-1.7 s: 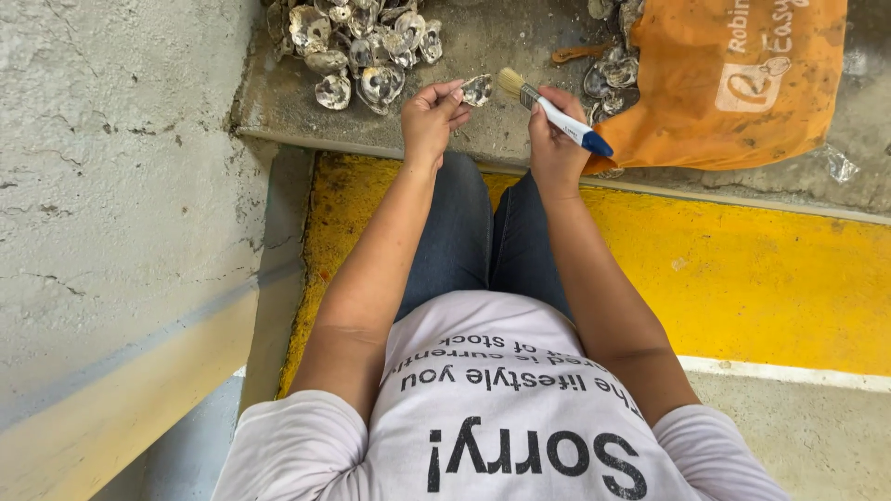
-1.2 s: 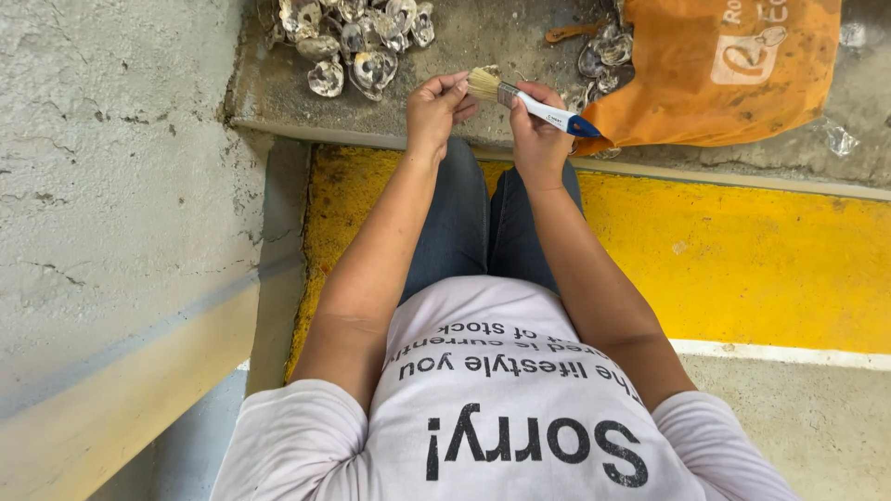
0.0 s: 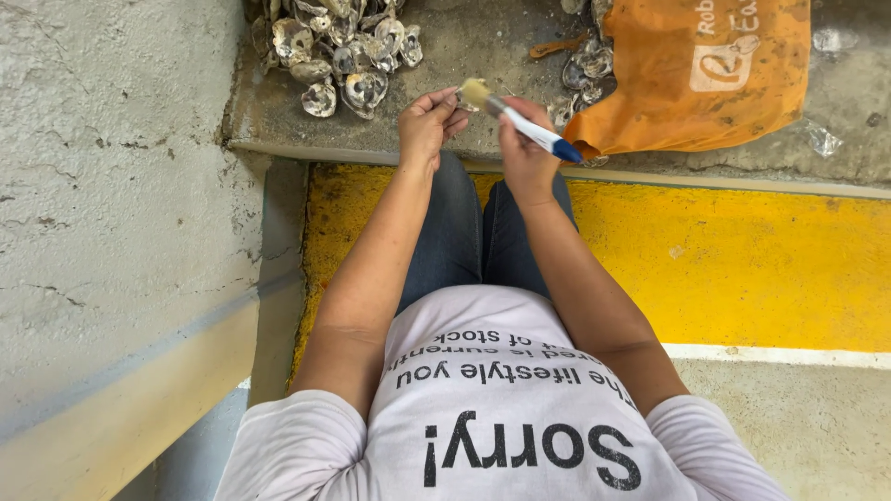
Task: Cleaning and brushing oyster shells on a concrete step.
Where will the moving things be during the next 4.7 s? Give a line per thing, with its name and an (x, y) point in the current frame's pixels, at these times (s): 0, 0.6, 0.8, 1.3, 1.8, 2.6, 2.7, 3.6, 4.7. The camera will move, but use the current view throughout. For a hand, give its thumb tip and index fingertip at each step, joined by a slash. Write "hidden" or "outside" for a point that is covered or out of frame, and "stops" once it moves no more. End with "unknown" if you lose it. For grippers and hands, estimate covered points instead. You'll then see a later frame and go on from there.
white and blue paintbrush: (522, 122) (549, 112) (554, 106) (513, 123) (543, 114) (517, 116) (537, 111) (527, 102) (513, 118)
small dark-spotted oyster shell: (469, 96) (468, 94) (461, 93) (474, 88) (463, 98) (458, 91) (460, 94) (451, 84) (453, 86)
left hand: (452, 98)/(457, 91) (449, 95)/(455, 87) (455, 98)/(461, 84) (463, 99)/(455, 63) (462, 108)/(463, 82) (449, 93)/(453, 81) stops
right hand: (508, 116)/(512, 100) (530, 102)/(535, 88) (538, 96)/(541, 83) (495, 117)/(498, 102) (519, 104)/(525, 88) (496, 113)/(500, 98) (510, 107)/(514, 94) (510, 96)/(512, 85) (498, 106)/(501, 88)

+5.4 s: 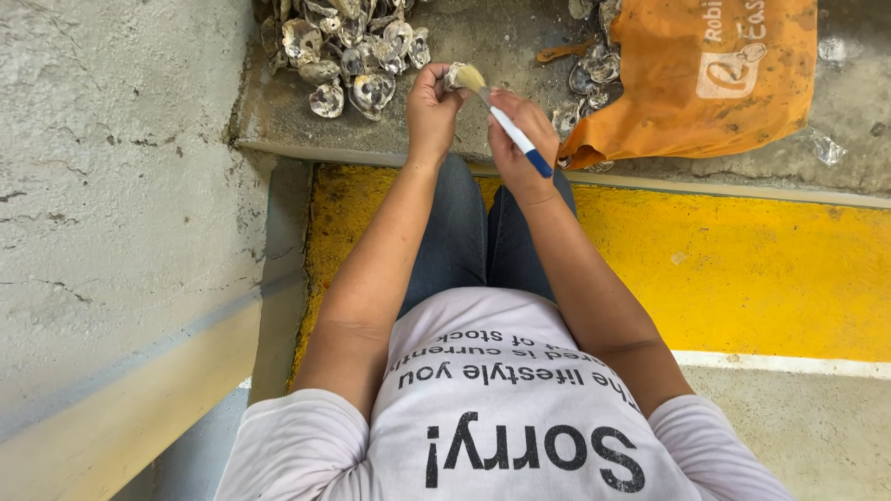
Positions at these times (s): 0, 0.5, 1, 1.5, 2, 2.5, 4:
white and blue paintbrush: (507, 122) (531, 113) (524, 114) (503, 119) (524, 116) (502, 120) (526, 110)
left hand: (466, 89)/(459, 71) (460, 88)/(462, 64) (457, 95)/(463, 65) (462, 91)/(432, 24) (464, 87)/(426, 21) (463, 86)/(423, 19) (473, 85)/(443, 29)
right hand: (491, 112)/(495, 97) (515, 100)/(520, 85) (502, 106)/(508, 95) (491, 108)/(497, 93) (505, 104)/(509, 92) (488, 117)/(487, 103) (507, 102)/(511, 86)

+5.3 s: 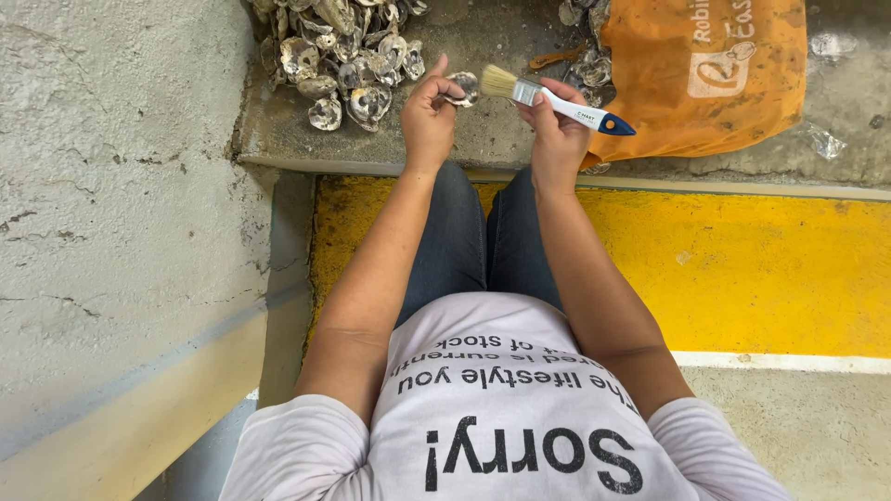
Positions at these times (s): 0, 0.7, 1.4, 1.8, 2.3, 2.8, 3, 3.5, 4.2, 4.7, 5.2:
white and blue paintbrush: (557, 104) (523, 113) (527, 115) (550, 104) (525, 107) (558, 97) (544, 102) (548, 108) (535, 114) (543, 111) (515, 116)
left hand: (451, 100)/(460, 93) (471, 100)/(449, 45) (461, 98)/(457, 70) (448, 91)/(444, 61) (455, 90)/(434, 45) (445, 94)/(447, 59) (457, 91)/(461, 71) (448, 87)/(456, 68) (451, 89)/(457, 66) (446, 90)/(451, 81) (455, 91)/(460, 80)
right hand: (539, 91)/(542, 80) (502, 111)/(507, 93) (505, 110)/(509, 93) (527, 97)/(533, 84) (504, 100)/(510, 86) (528, 89)/(535, 76) (517, 97)/(523, 83) (526, 100)/(534, 84) (515, 105)/(522, 89) (515, 108)/(522, 90) (500, 111)/(505, 94)

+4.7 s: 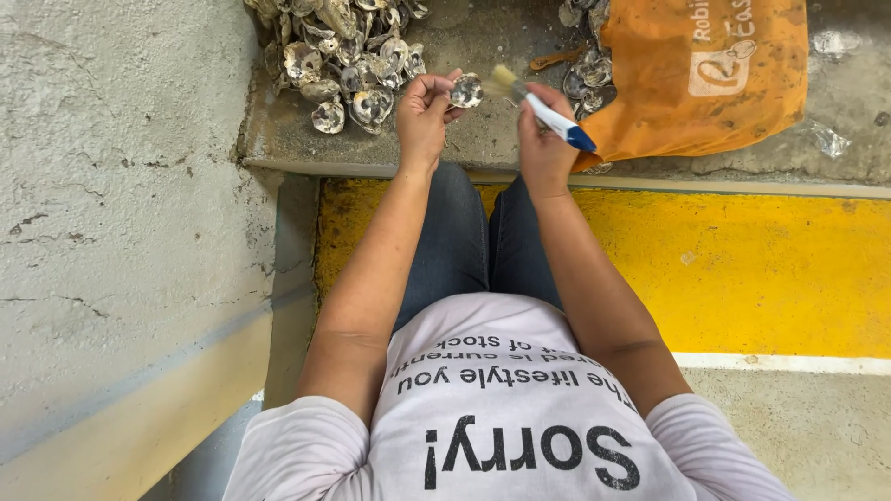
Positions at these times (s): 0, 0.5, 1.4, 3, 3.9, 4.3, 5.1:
white and blue paintbrush: (543, 111) (515, 117) (542, 105) (643, 141) (573, 94) (509, 101) (496, 115)
larger white oyster shell: hidden hidden hidden hidden (472, 84) (454, 90) (452, 102)
left hand: (446, 91)/(451, 82) (455, 93)/(460, 81) (443, 95)/(452, 94) (454, 36)/(455, 40) (460, 93)/(460, 68) (440, 92)/(441, 77) (426, 87)/(444, 86)
right hand: (515, 109)/(522, 90) (500, 112)/(505, 95) (519, 96)/(524, 80) (630, 135)/(641, 124) (546, 91)/(554, 77) (490, 94)/(494, 76) (477, 108)/(482, 92)

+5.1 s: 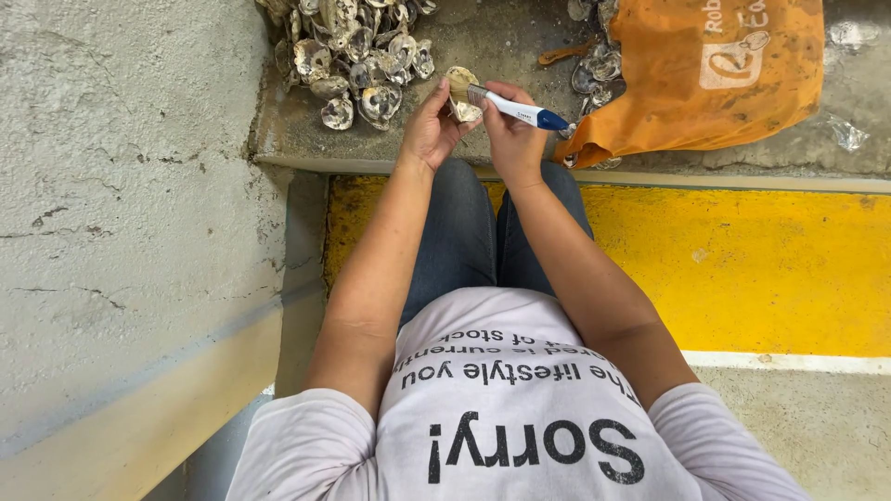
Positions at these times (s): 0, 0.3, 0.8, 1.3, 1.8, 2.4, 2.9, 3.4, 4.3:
left hand: (438, 81)/(456, 80) (442, 88)/(458, 84) (448, 97)/(457, 73) (444, 97)/(453, 77) (449, 99)/(454, 76) (446, 93)/(450, 66) (451, 97)/(452, 74) (456, 97)/(449, 69) (446, 89)/(462, 79)

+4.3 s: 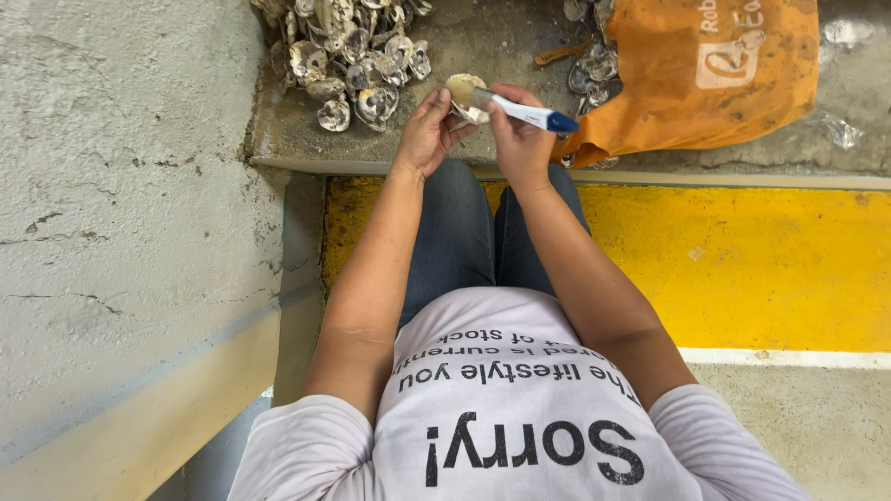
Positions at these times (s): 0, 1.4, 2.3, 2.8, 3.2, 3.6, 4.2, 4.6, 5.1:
white and blue paintbrush: (511, 107) (521, 100) (526, 97) (527, 103) (556, 93) (554, 94) (527, 90) (541, 90) (513, 93)
larger white oyster shell: (468, 99) (461, 82) (461, 76) (467, 92) (467, 82) (463, 78) (461, 84) (459, 75) (464, 81)
left hand: (444, 93)/(459, 84) (451, 91)/(449, 62) (452, 88)/(448, 57) (449, 82)/(450, 56) (445, 73)/(450, 83) (448, 77)/(450, 87) (444, 82)/(445, 84) (443, 80)/(448, 88) (449, 92)/(451, 83)
right hand: (494, 105)/(497, 90) (508, 99)/(515, 85) (512, 91)/(513, 84) (502, 95)/(506, 76) (535, 85)/(544, 68) (528, 86)/(533, 76) (514, 84)/(519, 73) (513, 88)/(518, 73) (494, 90)/(496, 77)

